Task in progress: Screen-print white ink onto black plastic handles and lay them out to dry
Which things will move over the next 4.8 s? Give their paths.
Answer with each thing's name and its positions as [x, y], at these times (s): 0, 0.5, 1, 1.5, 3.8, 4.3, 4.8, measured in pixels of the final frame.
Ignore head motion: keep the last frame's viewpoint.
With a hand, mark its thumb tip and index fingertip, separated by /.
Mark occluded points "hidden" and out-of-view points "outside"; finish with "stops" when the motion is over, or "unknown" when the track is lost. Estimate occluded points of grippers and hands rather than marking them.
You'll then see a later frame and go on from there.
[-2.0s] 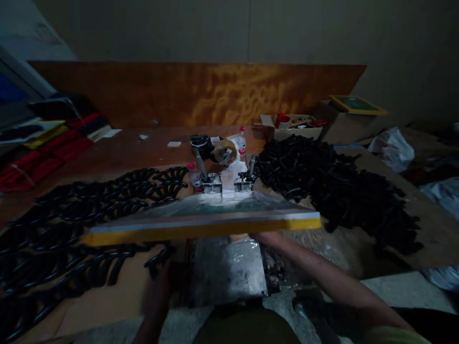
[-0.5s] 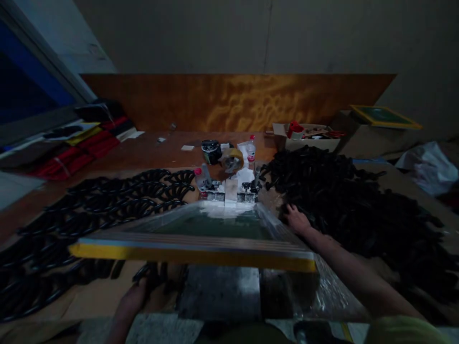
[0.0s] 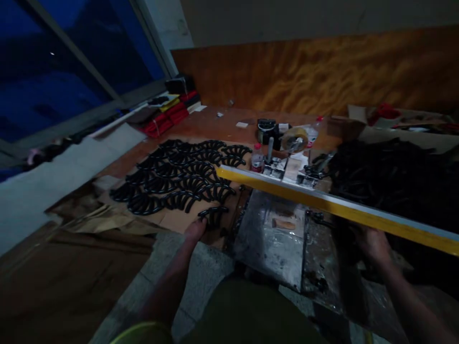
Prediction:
yellow-edged screen printing frame: [305, 196] [305, 196] [304, 195] [280, 237] [308, 193] [308, 193] [280, 232]
curved black plastic handle: [328, 213] [306, 222] [278, 214] hidden [204, 218] hidden hidden
curved black plastic handle: hidden hidden hidden hidden [328, 227] [283, 216] hidden
left hand: [206, 219]/[205, 223] [206, 213]/[203, 216] [224, 185]/[228, 190] [240, 201]/[246, 203] [206, 220]/[206, 219] [219, 192]/[221, 198] [238, 195]/[247, 198]

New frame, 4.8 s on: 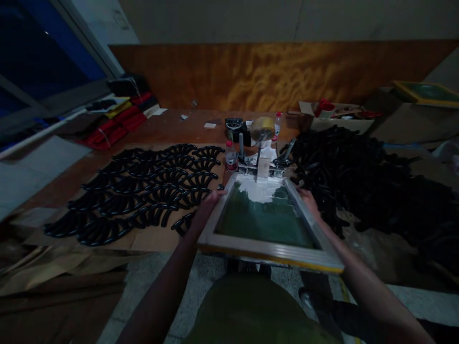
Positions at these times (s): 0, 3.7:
yellow-edged screen printing frame: [263, 218] [283, 167]
left hand: [217, 192]/[226, 193] [180, 237]/[183, 239]
right hand: [292, 194]/[286, 186] [219, 230]/[214, 229]

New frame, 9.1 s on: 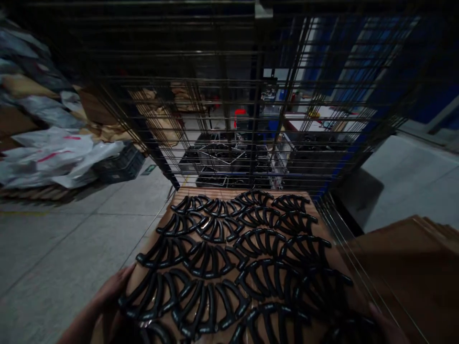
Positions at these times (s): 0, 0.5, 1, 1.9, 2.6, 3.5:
cardboard sheet of black handles: [237, 272] hidden hidden [269, 322] stops
wire drying rack shelf: [251, 96] [251, 96] [248, 76] [248, 260] [251, 268] [253, 287]
left hand: [142, 264]/[142, 276] [167, 158]/[168, 153] [245, 34]/outside outside outside outside

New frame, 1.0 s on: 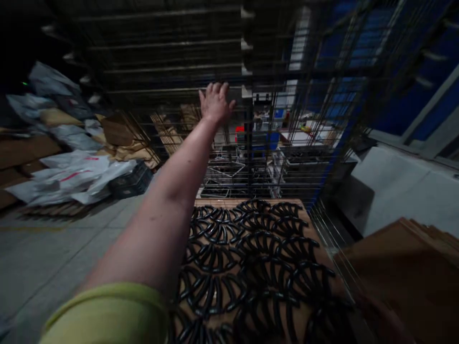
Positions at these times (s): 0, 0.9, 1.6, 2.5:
wire drying rack shelf: [244, 110] [247, 259] [250, 264] [250, 271]
left hand: [238, 104]/[226, 86] outside outside outside

